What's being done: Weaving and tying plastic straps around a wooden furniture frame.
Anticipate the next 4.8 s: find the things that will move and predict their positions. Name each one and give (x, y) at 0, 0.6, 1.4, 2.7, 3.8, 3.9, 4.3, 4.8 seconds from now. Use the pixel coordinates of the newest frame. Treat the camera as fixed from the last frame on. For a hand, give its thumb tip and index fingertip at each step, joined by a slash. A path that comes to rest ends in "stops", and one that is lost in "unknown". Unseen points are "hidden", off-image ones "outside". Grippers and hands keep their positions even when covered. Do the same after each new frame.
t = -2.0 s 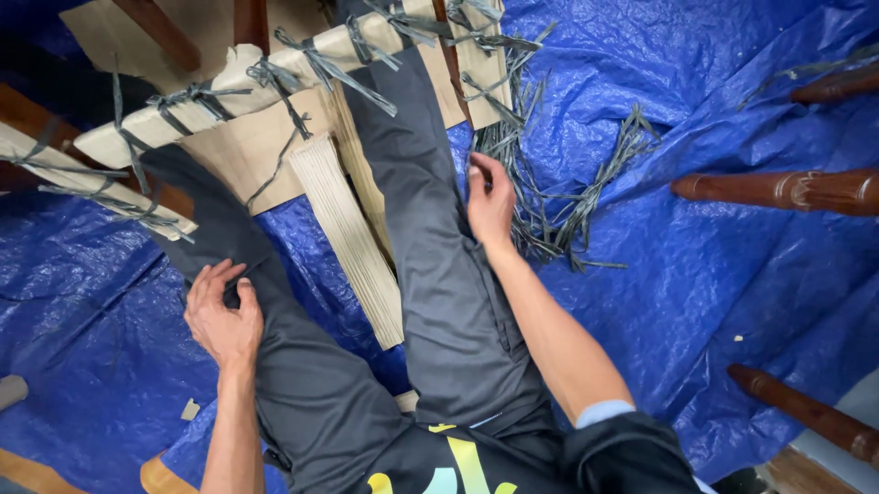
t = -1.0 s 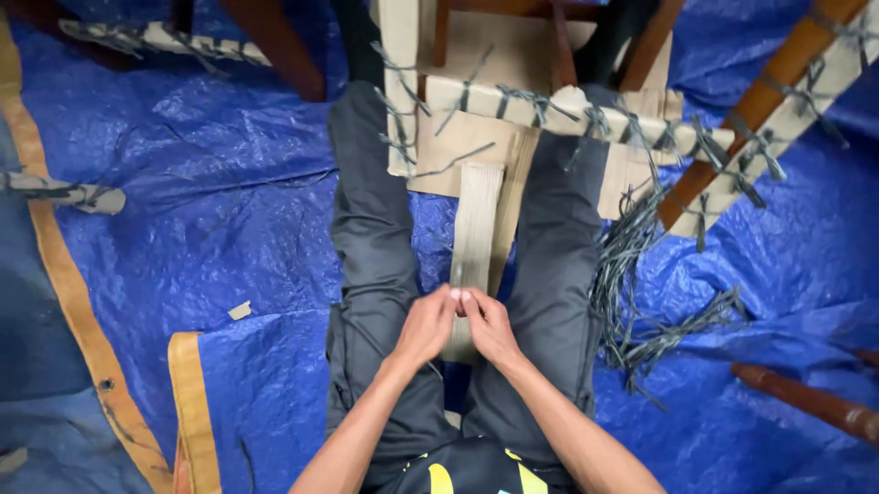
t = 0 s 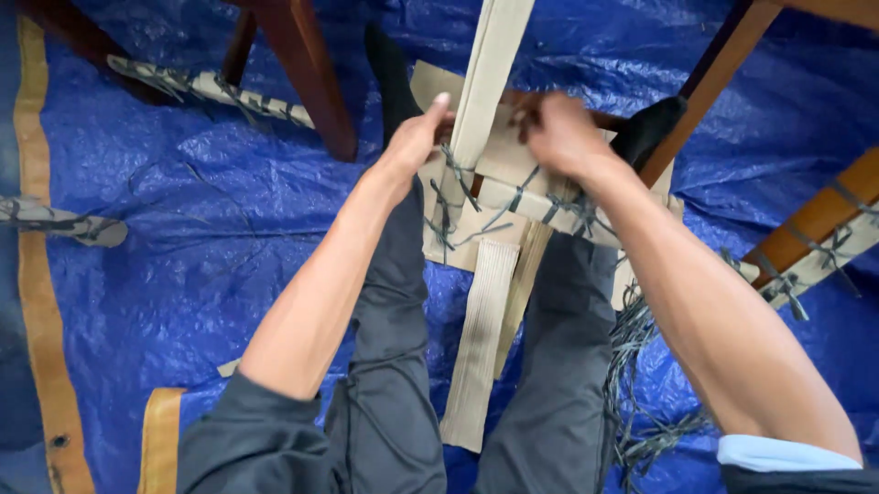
grey plastic strap: (522, 121) (464, 101) (477, 124) (478, 120) (459, 106) (463, 92) (478, 85) (482, 91)
left hand: (438, 95)/(461, 116) (429, 81)/(437, 75) (469, 144)/(467, 129) (468, 101)/(480, 114) (449, 105)/(445, 106) (458, 88)/(451, 89) (458, 91)/(465, 76) (476, 112)/(472, 101)
right hand: (522, 113)/(515, 113) (530, 130)/(526, 129) (470, 109)/(482, 100) (484, 126)/(484, 118) (468, 94)/(474, 92) (473, 102)/(472, 92) (475, 103)/(484, 97) (482, 106)/(492, 101)

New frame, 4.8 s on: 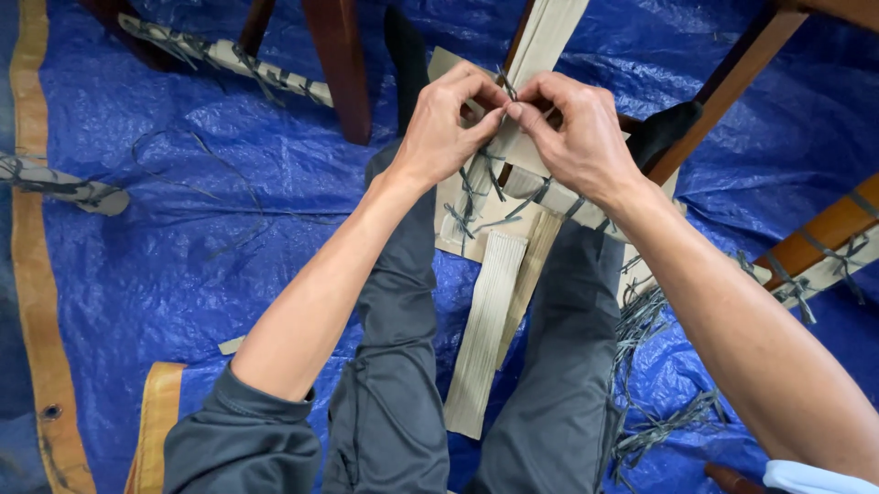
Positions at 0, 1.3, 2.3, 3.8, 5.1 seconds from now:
grey plastic strap: (505, 92) (509, 108) stops
left hand: (504, 114)/(500, 102) (494, 106)/(496, 93) (463, 297)/(465, 289) (435, 273)/(425, 250) (427, 257)/(425, 239)
right hand: (513, 108)/(522, 103) (522, 118)/(528, 106) (489, 338)/(488, 334) (613, 365)/(608, 360) (731, 436)/(722, 434)

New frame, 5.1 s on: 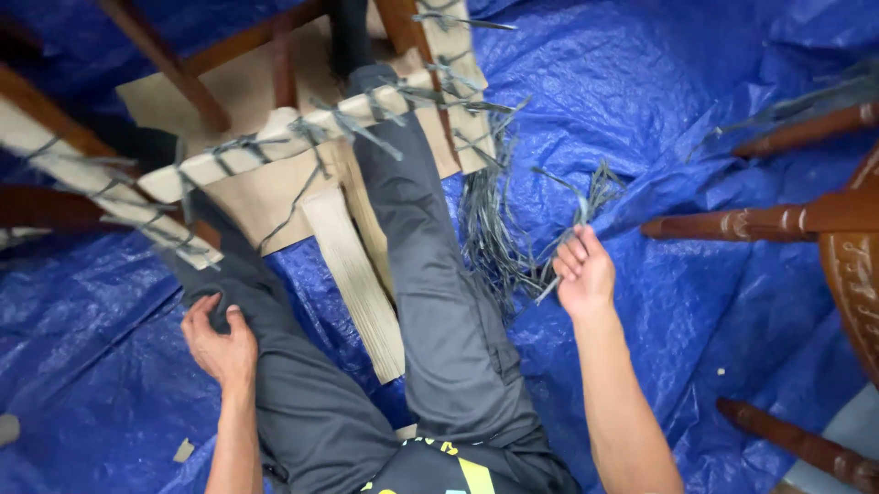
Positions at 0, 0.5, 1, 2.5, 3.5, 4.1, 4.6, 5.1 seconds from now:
grey plastic strap: (578, 226) (365, 234) (125, 68) outside outside outside outside (9, 126)
left hand: (233, 309)/(216, 298) (200, 308)/(194, 301) (6, 95)/(71, 96) outside (8, 141)/(5, 143) (17, 137)/(32, 151) outside outside
right hand: (580, 228)/(571, 233) (370, 222)/(367, 236) (99, 72)/(119, 79) outside outside outside outside (50, 136)/(57, 133)

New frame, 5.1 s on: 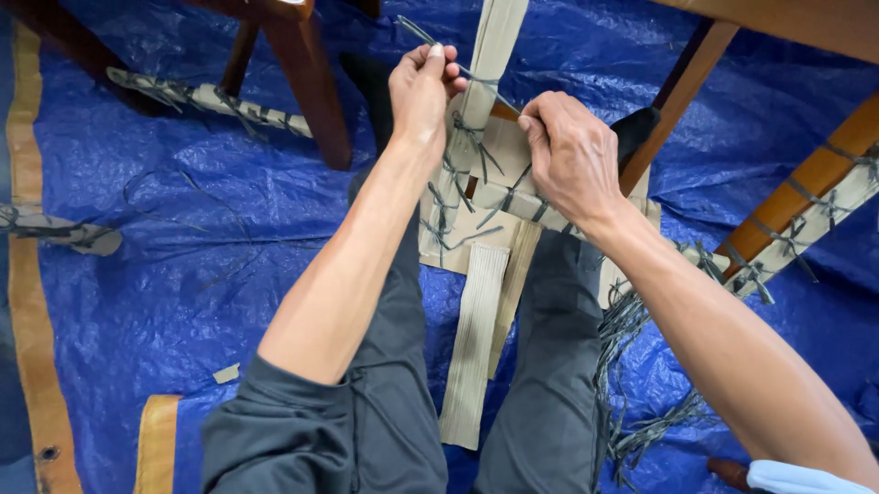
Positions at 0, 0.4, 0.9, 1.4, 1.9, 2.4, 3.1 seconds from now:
grey plastic strap: (474, 78) (472, 76) (480, 81) (474, 86) (483, 67) (490, 81) (498, 77)
left hand: (436, 44)/(445, 47) (434, 67)/(439, 69) (442, 69)/(447, 71) (444, 78)/(446, 79) (478, 68)/(473, 57) (468, 77)/(477, 59) (483, 71)/(480, 57)
right hand: (528, 117)/(534, 119) (513, 39)/(520, 44) (505, 92)/(512, 75) (495, 73)/(497, 69) (483, 83)/(481, 75) (491, 77)/(498, 79) (504, 68)/(513, 56)

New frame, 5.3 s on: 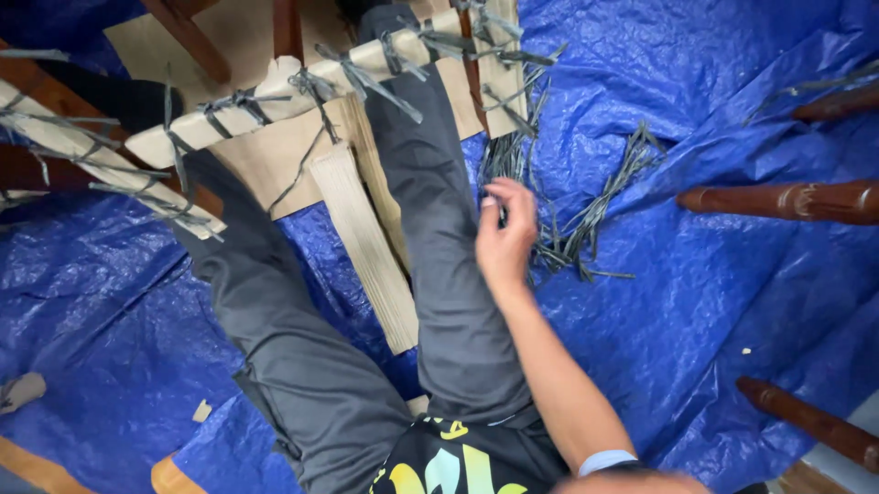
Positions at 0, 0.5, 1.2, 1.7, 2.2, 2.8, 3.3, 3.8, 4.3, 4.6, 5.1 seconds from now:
grey plastic strap: hidden (560, 208) (397, 290) (352, 278) outside outside outside outside outside outside outside
left hand: outside/(583, 472) (400, 377)/(398, 370) (355, 323)/(381, 323) (335, 332)/(356, 339) outside outside outside outside outside outside outside
right hand: (490, 202)/(490, 194) (554, 203)/(558, 196) (387, 357)/(381, 346) (329, 304)/(324, 312) outside outside outside outside outside outside outside

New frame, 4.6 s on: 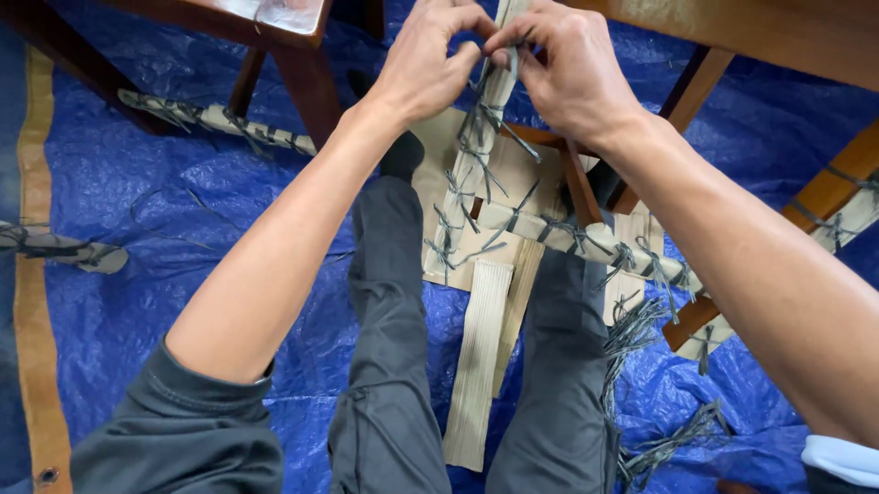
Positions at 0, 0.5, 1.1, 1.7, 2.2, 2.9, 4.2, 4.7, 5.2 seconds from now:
grey plastic strap: (494, 58) (497, 64) (483, 55) (485, 40) (496, 43) (488, 42) (490, 54) (500, 58) (500, 58)
left hand: (473, 34)/(479, 27) (488, 33)/(490, 54) (423, 30)/(430, 34) (482, 15)/(468, 13) (483, 46)/(485, 25) (478, 43)/(477, 28) (471, 64)/(464, 61) (426, 181)/(411, 158) (436, 344)/(437, 334)
right hand: (507, 54)/(495, 48) (509, 66)/(513, 62) (536, 64)/(538, 71) (484, 41)/(482, 34) (501, 24)/(498, 27) (494, 56)/(502, 42) (504, 22)/(517, 33) (570, 232)/(574, 236) (452, 421)/(451, 416)

